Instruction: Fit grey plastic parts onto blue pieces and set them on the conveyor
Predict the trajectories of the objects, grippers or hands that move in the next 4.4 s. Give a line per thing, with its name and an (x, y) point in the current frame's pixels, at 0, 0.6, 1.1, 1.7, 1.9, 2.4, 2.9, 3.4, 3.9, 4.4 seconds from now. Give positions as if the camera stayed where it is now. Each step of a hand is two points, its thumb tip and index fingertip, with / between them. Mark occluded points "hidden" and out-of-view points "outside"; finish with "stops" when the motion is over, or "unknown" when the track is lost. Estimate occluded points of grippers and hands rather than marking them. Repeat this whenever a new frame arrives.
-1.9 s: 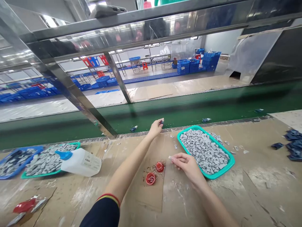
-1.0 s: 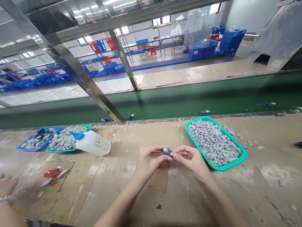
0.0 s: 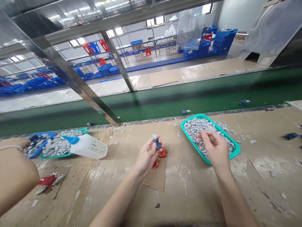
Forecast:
blue plastic piece with grey tip: (157, 142) (153, 109) (122, 117) stops
blue plastic piece with grey tip: (185, 112) (185, 112) (175, 113) (122, 141) (122, 153) (137, 161) (146, 159) (151, 150) (143, 132) (159, 111)
small grey plastic part: hidden hidden hidden (163, 151) (162, 152) (162, 153) (162, 159) hidden hidden hidden
left hand: (159, 145)/(160, 137) (151, 114)/(150, 107) (174, 113)/(173, 110) (142, 139)/(137, 134) (139, 153)/(134, 148) (157, 160)/(152, 156) (162, 161)/(157, 156) (161, 154)/(159, 144) (144, 135)/(144, 130) (160, 113)/(159, 110)
right hand: (202, 133)/(199, 134) (196, 134)/(195, 133) (198, 129)/(197, 131) (164, 151)/(165, 152) (162, 151)/(164, 154) (164, 153)/(165, 155) (163, 157)/(165, 160) (167, 150)/(166, 156) (197, 136)/(196, 133) (191, 134)/(190, 135)

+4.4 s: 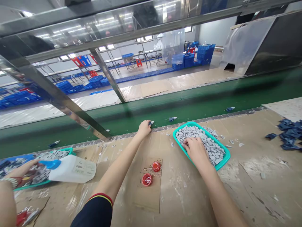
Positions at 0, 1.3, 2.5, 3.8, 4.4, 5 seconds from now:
blue plastic piece with grey tip: (151, 123) (48, 154) stops
blue plastic piece with grey tip: (172, 119) (106, 180) (135, 183) (148, 127) (110, 137) (110, 137)
blue plastic piece with grey tip: (230, 109) (230, 109) (230, 109) (230, 109) (174, 120) (142, 139)
small grey plastic part: hidden (156, 168) (154, 174) hidden hidden hidden
left hand: (153, 124)/(152, 121) (130, 174)/(123, 168) (156, 179)/(148, 176) (151, 129)/(151, 123) (175, 121)/(174, 117) (146, 138)/(147, 132)
right hand: (185, 143)/(183, 145) (156, 168)/(158, 170) (155, 176)/(158, 177) (188, 144)/(187, 140) (186, 138)/(187, 136) (187, 143)/(184, 142)

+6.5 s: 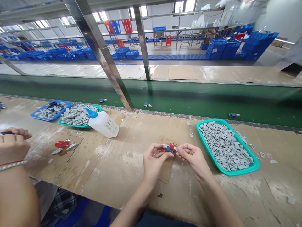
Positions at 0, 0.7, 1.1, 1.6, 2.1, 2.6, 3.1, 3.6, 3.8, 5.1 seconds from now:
blue plastic piece with grey tip: (168, 149) (182, 143) (173, 126) (184, 106) (122, 105) stops
blue plastic piece with grey tip: (234, 115) (234, 115) (234, 115) (234, 115) (207, 108) (193, 103) (146, 138) (152, 144) (160, 148) (144, 143)
small grey plastic part: hidden hidden hidden hidden (190, 139) (183, 145) (175, 145) (173, 146) (177, 144) (169, 156)
left hand: (172, 153)/(165, 148) (179, 153)/(177, 144) (163, 128)/(164, 123) (172, 111)/(174, 106) (201, 108)/(199, 105) (184, 106)/(187, 103) (147, 139)/(143, 135) (155, 147)/(151, 141) (163, 151)/(157, 145) (147, 148)/(141, 142)
right hand: (178, 149)/(177, 151) (178, 149)/(179, 151) (217, 136)/(214, 132) (212, 135)/(209, 137) (192, 141)/(189, 139) (187, 145)/(184, 143) (177, 146)/(177, 147) (174, 147)/(176, 148) (179, 145)/(180, 146) (171, 157)/(170, 158)

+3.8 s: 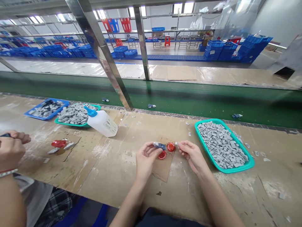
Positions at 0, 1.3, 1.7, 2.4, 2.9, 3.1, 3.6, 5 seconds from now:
blue plastic piece with grey tip: (160, 146) (145, 140) (146, 139) (157, 146) (164, 150) (166, 151) (168, 149) (163, 145)
small grey plastic part: (176, 143) (168, 155) (170, 154) (173, 156) (171, 159) (171, 161) (171, 158) hidden
left hand: (162, 149)/(157, 144) (147, 147)/(141, 141) (148, 147)/(142, 142) (159, 153)/(156, 147) (167, 158)/(166, 150) (167, 159)/(167, 150) (172, 161)/(169, 149) (162, 152)/(165, 146)
right hand: (178, 144)/(179, 146) (170, 156)/(169, 157) (174, 157)/(172, 159) (177, 157)/(175, 162) (175, 160)/(174, 168) (174, 161)/(173, 169) (174, 160)/(172, 166) (196, 151)/(192, 151)

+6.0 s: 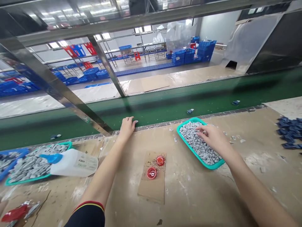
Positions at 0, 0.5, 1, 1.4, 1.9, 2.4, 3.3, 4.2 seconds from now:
blue plastic piece with grey tip: (134, 122) (125, 125) (107, 130) stops
blue plastic piece with grey tip: (135, 125) (128, 125) (137, 149) (124, 179) (131, 178) (140, 178) (134, 147) hidden
blue plastic piece with grey tip: (190, 112) (190, 112) (190, 112) (190, 112) (190, 112) (190, 112) (190, 112) (139, 122)
small grey plastic part: hidden hidden (176, 150) (161, 165) (161, 162) (157, 172) hidden hidden
left hand: (135, 121)/(134, 118) (133, 124)/(130, 121) (139, 147)/(140, 144) (131, 175)/(130, 170) (139, 175)/(138, 170) (154, 175)/(148, 171) (138, 148)/(138, 141) (143, 120)/(141, 118)
right hand: (198, 132)/(196, 130) (189, 132)/(192, 133) (178, 152)/(175, 148) (162, 164)/(164, 165) (161, 163)/(163, 164) (158, 172)/(160, 173) (192, 136)/(191, 133) (196, 135)/(195, 137)

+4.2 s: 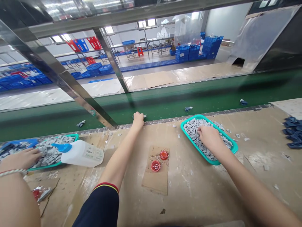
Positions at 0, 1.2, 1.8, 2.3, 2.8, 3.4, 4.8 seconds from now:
blue plastic piece with grey tip: (143, 117) (152, 161) (159, 166) (142, 126) (140, 123) (138, 119) (138, 119)
blue plastic piece with grey tip: (188, 108) (188, 108) (188, 108) (188, 108) (188, 108) (152, 114) (150, 161)
small grey plastic part: hidden (166, 156) (165, 165) hidden hidden hidden hidden
left hand: (147, 115)/(145, 113) (159, 163)/(153, 159) (166, 169)/(161, 163) (143, 127)/(147, 123) (152, 116)/(151, 112) (155, 114)/(154, 112) (150, 166)/(146, 161)
right hand: (200, 131)/(199, 133) (167, 155)/(169, 158) (165, 163)/(169, 164) unknown

